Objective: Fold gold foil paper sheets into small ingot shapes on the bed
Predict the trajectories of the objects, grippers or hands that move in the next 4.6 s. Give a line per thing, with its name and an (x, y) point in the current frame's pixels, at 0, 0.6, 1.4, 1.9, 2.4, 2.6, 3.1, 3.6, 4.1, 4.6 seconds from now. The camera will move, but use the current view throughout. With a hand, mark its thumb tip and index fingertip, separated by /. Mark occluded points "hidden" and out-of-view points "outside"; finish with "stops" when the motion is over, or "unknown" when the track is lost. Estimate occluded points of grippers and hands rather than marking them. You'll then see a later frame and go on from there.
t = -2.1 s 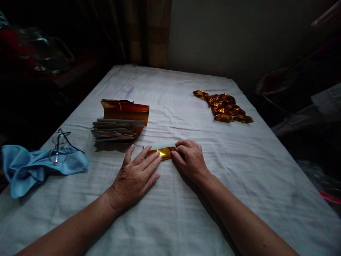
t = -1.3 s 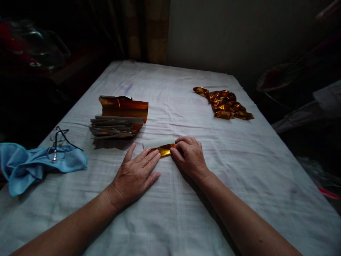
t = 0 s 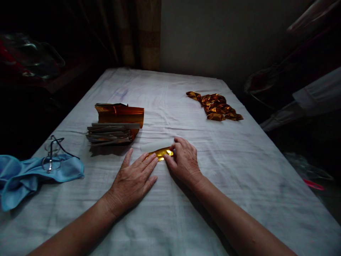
gold foil paper sheet: (160, 154) (158, 155) (162, 159) (165, 166) (165, 160) (165, 160) (163, 157) (167, 161) (167, 167) (166, 165)
left hand: (156, 174)/(161, 160) (148, 183)/(151, 164) (146, 160)/(151, 149) (155, 167)/(159, 160) (155, 158)/(154, 148) (156, 159)/(153, 155) (161, 170)/(162, 171) (150, 165)/(163, 159) (160, 180)/(164, 166) (158, 179)/(162, 172)
right hand: (167, 154)/(170, 150) (174, 152)/(173, 149) (185, 158)/(182, 156) (174, 164)/(174, 155) (177, 158)/(176, 153) (172, 164)/(172, 162) (171, 165)/(166, 162) (179, 160)/(171, 157) (177, 183)/(170, 169) (180, 174)/(174, 173)

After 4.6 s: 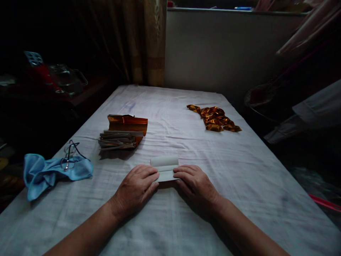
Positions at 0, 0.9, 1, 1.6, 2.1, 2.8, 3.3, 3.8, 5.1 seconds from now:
left hand: (157, 182)/(161, 176) (169, 195)/(170, 175) (169, 195)/(170, 175) (168, 195)/(170, 175) (168, 194)/(170, 175) (167, 194)/(169, 175) (166, 193)/(169, 174) (164, 193)/(168, 175) (163, 194)/(167, 175)
right hand: (177, 179)/(172, 178) (175, 168)/(176, 172) (175, 168)/(177, 172) (176, 166)/(178, 170) (178, 165)/(180, 169) (177, 163)/(179, 166) (180, 161)/(177, 162) (179, 166)/(179, 166) (178, 166)/(177, 159)

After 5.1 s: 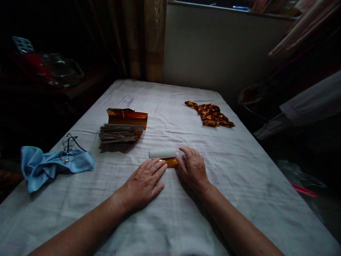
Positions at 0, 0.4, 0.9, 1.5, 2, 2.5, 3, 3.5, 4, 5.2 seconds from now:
gold foil paper sheet: (164, 158) (163, 158) (164, 158) (164, 159) (163, 159) (162, 159) (163, 159) (164, 163) (168, 164) (170, 162)
left hand: (164, 183)/(167, 167) (163, 184)/(166, 166) (164, 184)/(167, 167) (169, 183)/(171, 168) (152, 184)/(157, 168) (151, 184)/(157, 168) (150, 180)/(157, 167) (160, 172)/(161, 167) (161, 172)/(160, 172) (164, 167)/(161, 170)
right hand: (177, 158)/(176, 152) (167, 178)/(165, 160) (173, 174)/(174, 155) (171, 180)/(170, 161) (170, 180)/(171, 161) (163, 184)/(162, 162) (171, 179)/(170, 161) (166, 172)/(163, 170) (172, 170)/(169, 169) (171, 169)/(171, 171)

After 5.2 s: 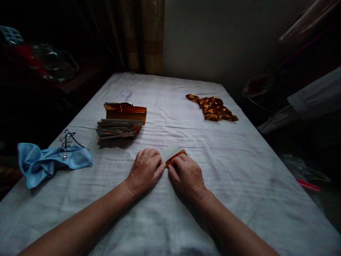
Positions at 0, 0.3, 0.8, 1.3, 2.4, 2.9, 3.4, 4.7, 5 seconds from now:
left hand: (164, 163)/(161, 166) (163, 163)/(162, 164) (164, 164)/(165, 164) (165, 164)/(167, 163) (163, 176)/(166, 164) (159, 173)/(163, 162) (153, 171)/(155, 157) (164, 164)/(161, 162) (168, 161)/(162, 162)

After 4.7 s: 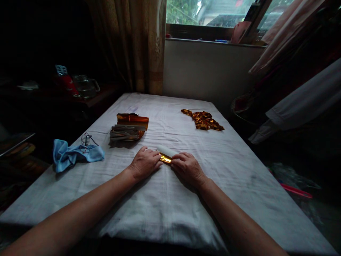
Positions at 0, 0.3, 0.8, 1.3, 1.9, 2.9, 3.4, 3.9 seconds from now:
left hand: (162, 161)/(159, 160) (165, 158)/(160, 160) stops
right hand: (172, 164)/(170, 163) (174, 162)/(170, 161) (173, 159)/(173, 161) (172, 157)/(175, 160) (173, 158)/(176, 160) (174, 157)/(175, 159) (175, 156)/(174, 158) (174, 160)/(169, 157)

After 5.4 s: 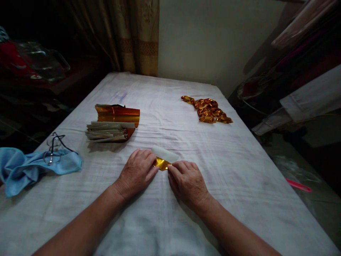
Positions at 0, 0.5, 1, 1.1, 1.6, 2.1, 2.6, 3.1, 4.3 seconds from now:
left hand: (156, 166)/(156, 164) (154, 163)/(156, 157) (156, 168)/(155, 166) (155, 167)/(154, 167) (153, 163)/(154, 159) (158, 166)/(160, 166) (153, 180)/(159, 164) (159, 178)/(160, 161) (158, 165)/(157, 163)
right hand: (170, 172)/(167, 169) (161, 175)/(168, 167) (169, 168)/(168, 166) (171, 167)/(168, 166) (171, 162)/(172, 162) (170, 164)/(169, 159) (167, 180)/(167, 159) (167, 179)/(168, 160) (172, 164)/(170, 159)

